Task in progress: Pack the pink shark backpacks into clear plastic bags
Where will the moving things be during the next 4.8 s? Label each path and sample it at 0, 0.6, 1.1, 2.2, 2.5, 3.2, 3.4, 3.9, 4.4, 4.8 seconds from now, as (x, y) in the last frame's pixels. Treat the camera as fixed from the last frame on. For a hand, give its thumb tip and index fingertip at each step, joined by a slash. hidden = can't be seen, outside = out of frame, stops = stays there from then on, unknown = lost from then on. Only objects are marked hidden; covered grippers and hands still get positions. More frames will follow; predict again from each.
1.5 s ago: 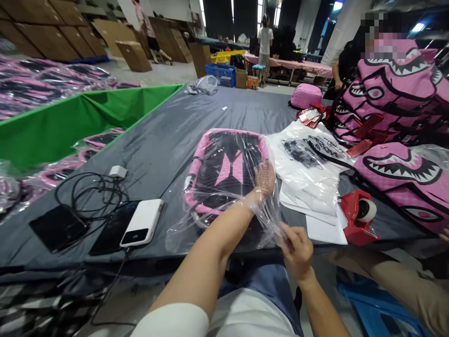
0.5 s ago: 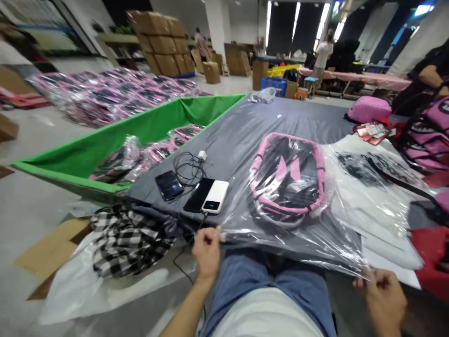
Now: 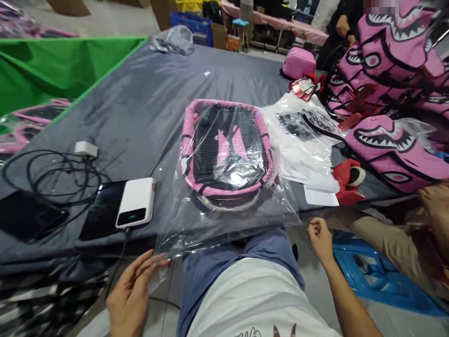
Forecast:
clear plastic bag: (227, 168) (237, 165) (232, 166) (229, 159) stops
left hand: (151, 258)/(149, 250) (172, 217)/(180, 229) (162, 214)/(161, 216) (157, 200)/(166, 210) (220, 201)/(216, 195) (229, 199)/(224, 200) (228, 191)/(224, 196) (231, 189)/(225, 197) (233, 194)/(225, 197) (232, 195)/(224, 197)
right hand: (308, 221)/(312, 222) (292, 200)/(295, 206) (297, 202)/(296, 198) (303, 182)/(298, 189) (304, 183)/(298, 189) (307, 184)/(300, 189) (305, 182)/(299, 188) (318, 185)/(319, 189) (359, 185)/(359, 193) (367, 193)/(370, 199)

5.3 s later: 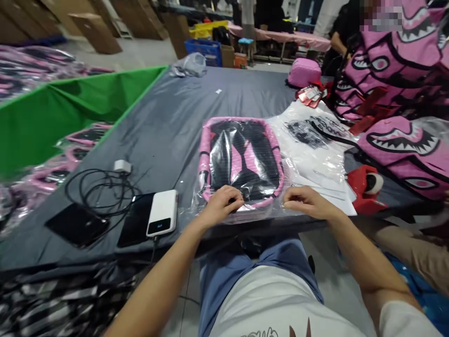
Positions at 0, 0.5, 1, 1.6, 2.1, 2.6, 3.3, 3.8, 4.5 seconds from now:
left hand: (244, 200)/(238, 207) (243, 200)/(237, 206) (225, 206)/(221, 207) (217, 203)/(213, 209) (215, 204)/(210, 211) (216, 203)/(211, 210) (217, 202)/(218, 207) (217, 201)/(218, 208) (218, 206)/(215, 208)
right hand: (282, 207)/(288, 210) (260, 199)/(259, 183) (259, 189)/(269, 186) (288, 186)/(286, 177) (381, 195)/(378, 203) (379, 208)/(385, 221) (221, 205)/(221, 204) (220, 205)/(223, 199) (227, 216)/(219, 199)

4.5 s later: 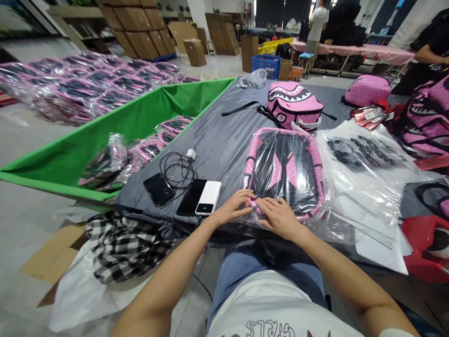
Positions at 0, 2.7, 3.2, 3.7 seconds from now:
pink shark backpack: (294, 104) (284, 101) (278, 102) (292, 195)
right hand: (257, 221)/(254, 203) (282, 117)/(282, 115) (289, 98)/(292, 100) unknown

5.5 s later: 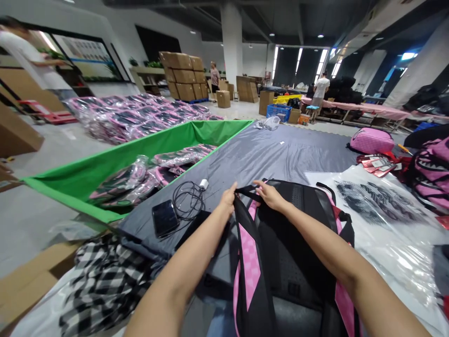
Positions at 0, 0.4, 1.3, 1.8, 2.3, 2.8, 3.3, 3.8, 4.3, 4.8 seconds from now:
pink shark backpack: (295, 260) (293, 278) (288, 258) (291, 259) (300, 275) (290, 270) (285, 251) (287, 277) (279, 267) (278, 258)
left hand: (241, 177)/(241, 187) (265, 178)/(257, 181) (324, 205)/(326, 198) (332, 220)/(333, 224) (355, 227)/(357, 222) (341, 295)/(323, 304) (283, 188)/(275, 180) (274, 215)/(277, 207) (277, 205)/(275, 199) (296, 215)/(291, 199)
right hand: (253, 191)/(250, 191) (266, 189)/(263, 186) (343, 197)/(346, 207) (341, 240)/(350, 242) (375, 230)/(373, 229) (306, 194)/(310, 188) (300, 197)/(300, 187) (306, 221)/(303, 210) (293, 208)/(295, 201) (291, 205)/(292, 199)

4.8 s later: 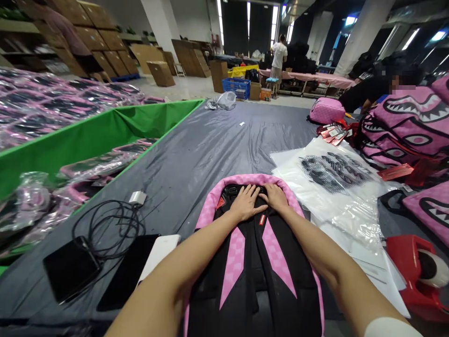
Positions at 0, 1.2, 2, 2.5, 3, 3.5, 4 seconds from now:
pink shark backpack: (254, 257) (255, 232) (250, 229) (250, 228) (251, 228) (246, 233) (249, 259)
left hand: (267, 206)/(260, 189) (261, 192)/(257, 179) (254, 187)/(257, 191) (258, 252)/(258, 253) (253, 238)/(260, 221) (252, 246)/(255, 224) (260, 271)/(259, 237)
right hand: (260, 195)/(261, 188) (230, 178)/(225, 173) (249, 215)/(243, 208) (252, 210)/(243, 203) (245, 288)/(248, 284) outside (276, 256)/(268, 239)

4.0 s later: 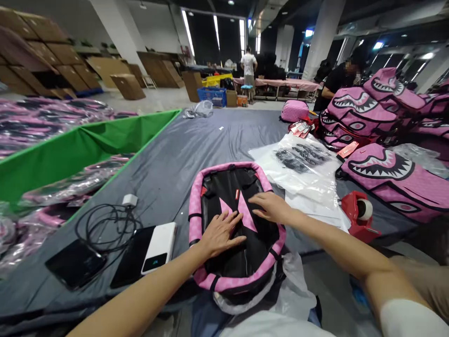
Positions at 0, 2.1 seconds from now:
left hand: (245, 233)/(243, 211) (240, 221)/(240, 211)
right hand: (253, 215)/(247, 206) (275, 177)/(282, 185)

